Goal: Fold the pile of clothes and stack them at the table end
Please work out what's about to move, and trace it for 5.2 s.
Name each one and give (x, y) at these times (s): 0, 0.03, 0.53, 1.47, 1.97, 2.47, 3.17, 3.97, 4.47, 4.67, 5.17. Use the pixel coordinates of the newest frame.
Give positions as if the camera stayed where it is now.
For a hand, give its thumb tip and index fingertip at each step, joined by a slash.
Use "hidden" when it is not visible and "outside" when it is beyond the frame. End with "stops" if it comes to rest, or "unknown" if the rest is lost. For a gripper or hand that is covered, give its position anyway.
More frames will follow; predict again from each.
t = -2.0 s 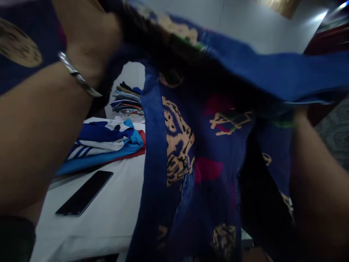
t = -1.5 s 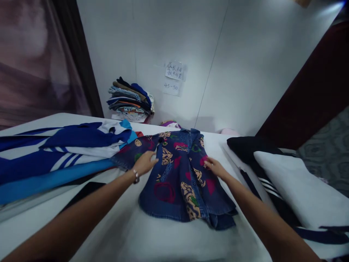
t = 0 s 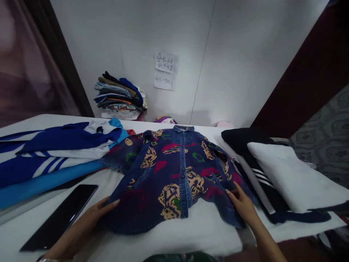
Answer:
navy patterned denim shirt: (177, 173) (178, 173) (177, 174) (182, 174) (183, 177) (180, 178) (177, 178) (181, 178) (170, 178) (170, 178) (172, 175)
left hand: (123, 199)/(122, 195) (123, 200)/(122, 195) (132, 206)/(131, 193) (130, 209)/(129, 192) (104, 210)/(98, 198) (147, 215)/(148, 200) (178, 183)/(178, 180) (193, 116)/(191, 116) (158, 116)/(158, 116) (157, 123)/(158, 123) (204, 193)/(199, 192)
right hand: (227, 190)/(231, 182) (228, 191)/(232, 182) (237, 200)/(237, 190) (250, 197)/(248, 181) (251, 202)/(250, 190) (233, 177)/(234, 167) (199, 178)/(194, 169) (239, 186)/(236, 180) (187, 206)/(181, 195) (189, 201)/(183, 193) (204, 156)/(200, 159)

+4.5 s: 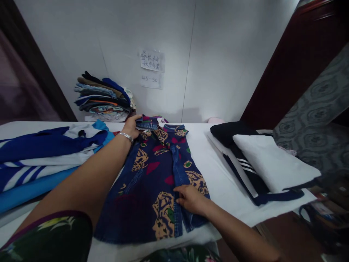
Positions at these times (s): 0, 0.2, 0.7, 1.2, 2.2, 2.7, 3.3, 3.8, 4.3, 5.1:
left hand: (143, 116)/(143, 116) (143, 123)/(144, 123) (190, 186)/(187, 186) (190, 191)/(189, 186) (182, 173)/(185, 172) (170, 148)/(171, 151) (170, 150)/(170, 150) (169, 149)/(169, 149) (170, 149)/(170, 149) (169, 154)/(167, 148)
right hand: (178, 201)/(171, 191) (178, 196)/(173, 189) (193, 152)/(189, 155) (190, 142)/(186, 143) (182, 134)/(187, 132) (182, 133)/(183, 131) (173, 139)/(175, 135) (173, 158)/(175, 151) (188, 215)/(185, 194) (184, 203)/(182, 188)

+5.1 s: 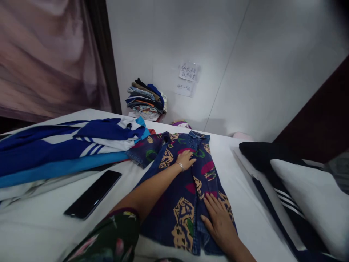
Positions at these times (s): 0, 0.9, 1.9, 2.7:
navy patterned denim shirt: (183, 183) (178, 183) (168, 187) (184, 185)
left hand: (194, 159)/(192, 154) (135, 152)/(132, 148) (171, 126)/(172, 128) (156, 181)/(159, 175)
right hand: (203, 216)/(202, 199) (206, 217)/(201, 202) (160, 141)/(163, 134) (212, 109)/(213, 107)

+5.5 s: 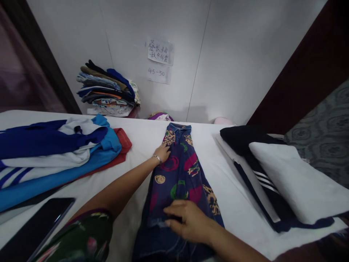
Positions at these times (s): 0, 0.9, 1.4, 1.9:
left hand: (170, 151)/(172, 146) (176, 190)/(177, 178) (176, 190)/(176, 179) (165, 181)/(161, 170)
right hand: (166, 226)/(161, 216) (179, 161)/(183, 153) (182, 165)/(185, 156) (210, 199)/(212, 183)

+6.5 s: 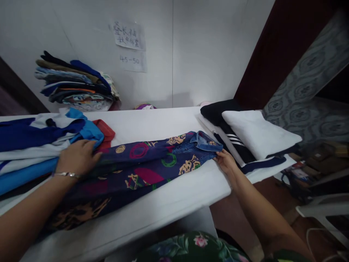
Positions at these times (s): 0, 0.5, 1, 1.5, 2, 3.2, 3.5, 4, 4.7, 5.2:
left hand: (104, 152)/(98, 147) (146, 189)/(149, 182) (147, 176)/(149, 175) (141, 162)/(142, 162) (142, 180)/(146, 179) (121, 170)/(123, 162) (127, 139)/(126, 138) (139, 143)/(137, 143) (131, 187)/(144, 185) (121, 191)/(138, 184)
right hand: (216, 153)/(218, 148) (209, 165)/(204, 158) (202, 150)/(200, 150) (204, 156)/(200, 154) (208, 160)/(203, 159) (207, 156)/(204, 153) (199, 142)/(198, 142) (194, 149)/(191, 147) (192, 153)/(188, 151) (200, 153)/(194, 148)

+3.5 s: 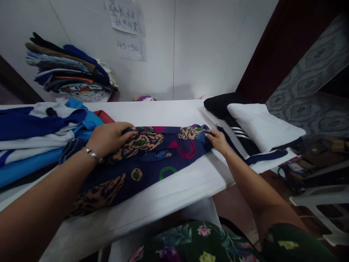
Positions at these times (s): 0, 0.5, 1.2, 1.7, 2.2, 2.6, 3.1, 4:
navy patterned denim shirt: (146, 159) (147, 159) (145, 157) (144, 158) (144, 157) (153, 159) stops
left hand: (133, 130)/(131, 129) (143, 134)/(140, 134) (138, 177)/(150, 175) (128, 180)/(144, 174) (123, 185)/(126, 177) (95, 164)/(92, 159) (96, 169)/(89, 168) (60, 172)/(59, 179)
right hand: (204, 134)/(202, 134) (199, 141)/(195, 139) (196, 146)/(191, 143) (204, 145)/(197, 140) (198, 140)/(195, 137) (190, 149)/(190, 146) (192, 148)/(194, 153) (192, 149)/(193, 153)

